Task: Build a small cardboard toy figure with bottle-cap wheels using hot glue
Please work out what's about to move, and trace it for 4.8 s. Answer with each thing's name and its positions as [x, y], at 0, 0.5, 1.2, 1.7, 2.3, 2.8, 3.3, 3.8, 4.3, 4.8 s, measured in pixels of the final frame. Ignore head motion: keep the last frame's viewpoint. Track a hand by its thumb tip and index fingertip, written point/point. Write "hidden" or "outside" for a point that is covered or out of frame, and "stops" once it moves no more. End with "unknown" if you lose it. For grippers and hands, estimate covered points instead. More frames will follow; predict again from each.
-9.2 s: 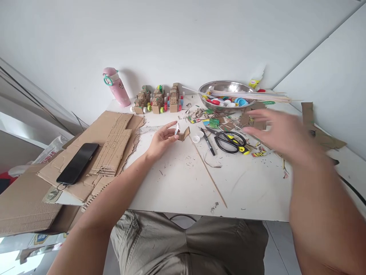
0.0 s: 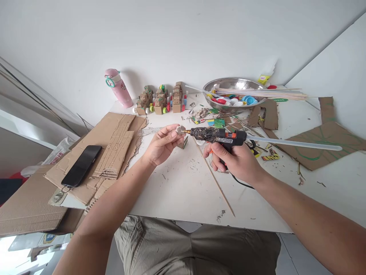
black hot glue gun: [220, 137] [220, 139] [220, 141] [223, 141] [217, 143] [195, 129] stops
small grey cardboard piece: [180, 130] [181, 130] [181, 130] [180, 130] [178, 129] [177, 140] hidden hidden hidden hidden
left hand: [180, 132]/[177, 127] [181, 134]/[178, 129] [180, 133]/[177, 128] [181, 134]/[176, 129] [176, 131]/[173, 127] [175, 141]/[175, 141] [177, 144]/[177, 152] [181, 147]/[177, 154] [178, 144]/[178, 147] [182, 150]/[178, 130]
right hand: [211, 143]/[210, 157] [209, 144]/[211, 158] [208, 146]/[212, 158] [205, 145]/[213, 158] [201, 149]/[206, 150] [175, 144]/[191, 139] [174, 141]/[185, 138] [177, 142]/[184, 139] [178, 143]/[185, 139] [181, 143]/[185, 137]

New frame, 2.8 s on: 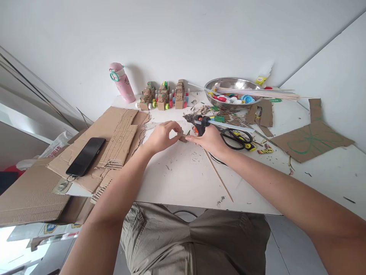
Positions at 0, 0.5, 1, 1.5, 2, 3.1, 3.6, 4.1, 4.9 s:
black hot glue gun: [198, 123] [199, 124] [199, 125] [198, 125] [198, 126] [204, 123] [271, 122] [312, 137] [309, 142]
left hand: [178, 135]/[179, 135] [181, 138]/[180, 145] [184, 140]/[181, 146] [181, 138]/[181, 141] [184, 144]/[181, 125] [184, 139]/[183, 128] [182, 142]/[183, 132] stops
right hand: [179, 137]/[193, 133] [178, 134]/[188, 132] [180, 136]/[187, 133] [181, 137]/[187, 133] [183, 137]/[188, 132] [185, 130]/[189, 129] [254, 129]/[267, 127] [281, 133]/[303, 140] [196, 137]/[192, 128]

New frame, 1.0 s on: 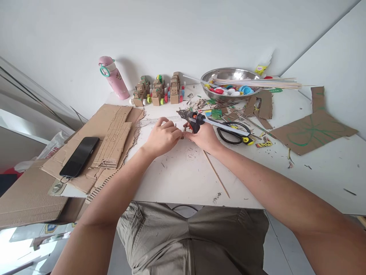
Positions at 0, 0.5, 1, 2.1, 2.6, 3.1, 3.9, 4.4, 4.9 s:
black hot glue gun: [194, 120] [193, 120] [193, 121] [199, 118] [270, 114] [313, 127] [310, 133] stops
wooden skewer: [214, 168] [214, 168] [214, 168] [214, 168] [214, 168] [214, 168] [214, 168] [214, 168] [213, 147]
left hand: [179, 136]/[176, 143] [176, 134]/[176, 137] [180, 141]/[176, 121] [180, 135]/[178, 124] [178, 138]/[179, 128] [178, 139]/[178, 128] [178, 138]/[177, 129] stops
right hand: [176, 132]/[182, 129] [177, 133]/[183, 129] [179, 133]/[183, 127] [179, 125]/[184, 125] [252, 122]/[266, 120] [281, 125]/[303, 131] [192, 133]/[188, 123] [183, 134]/[179, 125] [205, 145]/[203, 149]

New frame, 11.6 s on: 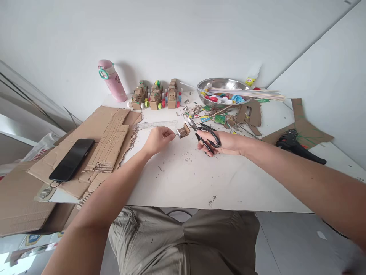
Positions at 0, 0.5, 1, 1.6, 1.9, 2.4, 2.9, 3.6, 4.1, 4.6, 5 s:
small folded cardboard toy body: [183, 131] [187, 134] [187, 136] [185, 140] stops
wooden skewer: [206, 119] [211, 123] [211, 126] [185, 139] [185, 138] [184, 138] [184, 138] stops
black scissors: [204, 135] [205, 139] [203, 141] [217, 148] [221, 150] [227, 155] stops
left hand: [173, 135]/[173, 139] [178, 139]/[178, 142] [178, 140]/[178, 143] [174, 141]/[176, 144] [173, 141]/[175, 141] [174, 140]/[173, 141] [175, 141]/[174, 142] [183, 140]/[182, 132] [181, 142]/[182, 137] [180, 138]/[181, 140] [180, 138]/[181, 141]
right hand: [185, 133]/[200, 143] [199, 132]/[202, 150] [194, 137]/[206, 150] [202, 151]/[225, 153] [213, 148]/[225, 149] [199, 130]/[193, 127] [197, 131]/[191, 128] [195, 129]/[197, 127] [193, 132]/[193, 132] [192, 133]/[192, 133] [191, 134]/[190, 130]

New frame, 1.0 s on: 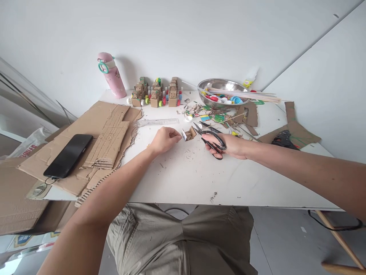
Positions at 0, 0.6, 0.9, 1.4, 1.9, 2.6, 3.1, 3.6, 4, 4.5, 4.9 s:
wooden skewer: [212, 125] [186, 137] [185, 136] [185, 136] [185, 136] [185, 136] [186, 136] [187, 137] [187, 136] [188, 136] [186, 133]
black scissors: [208, 138] [220, 145] [223, 147] [230, 152] stops
left hand: [180, 137]/[179, 141] [175, 139]/[176, 142] [174, 138]/[176, 139] [175, 138]/[174, 139] [176, 139]/[174, 140] [183, 138]/[182, 130] [182, 140]/[182, 135] [180, 136]/[181, 138] stops
right hand: [196, 135]/[208, 147] [202, 149]/[224, 151] [212, 147]/[224, 147] [199, 128]/[193, 125] [198, 129]/[192, 127] [196, 127]/[198, 126] [194, 130]/[194, 130] [193, 131]/[193, 131] [192, 132]/[190, 128] [194, 129]/[191, 127] [194, 124]/[193, 126]

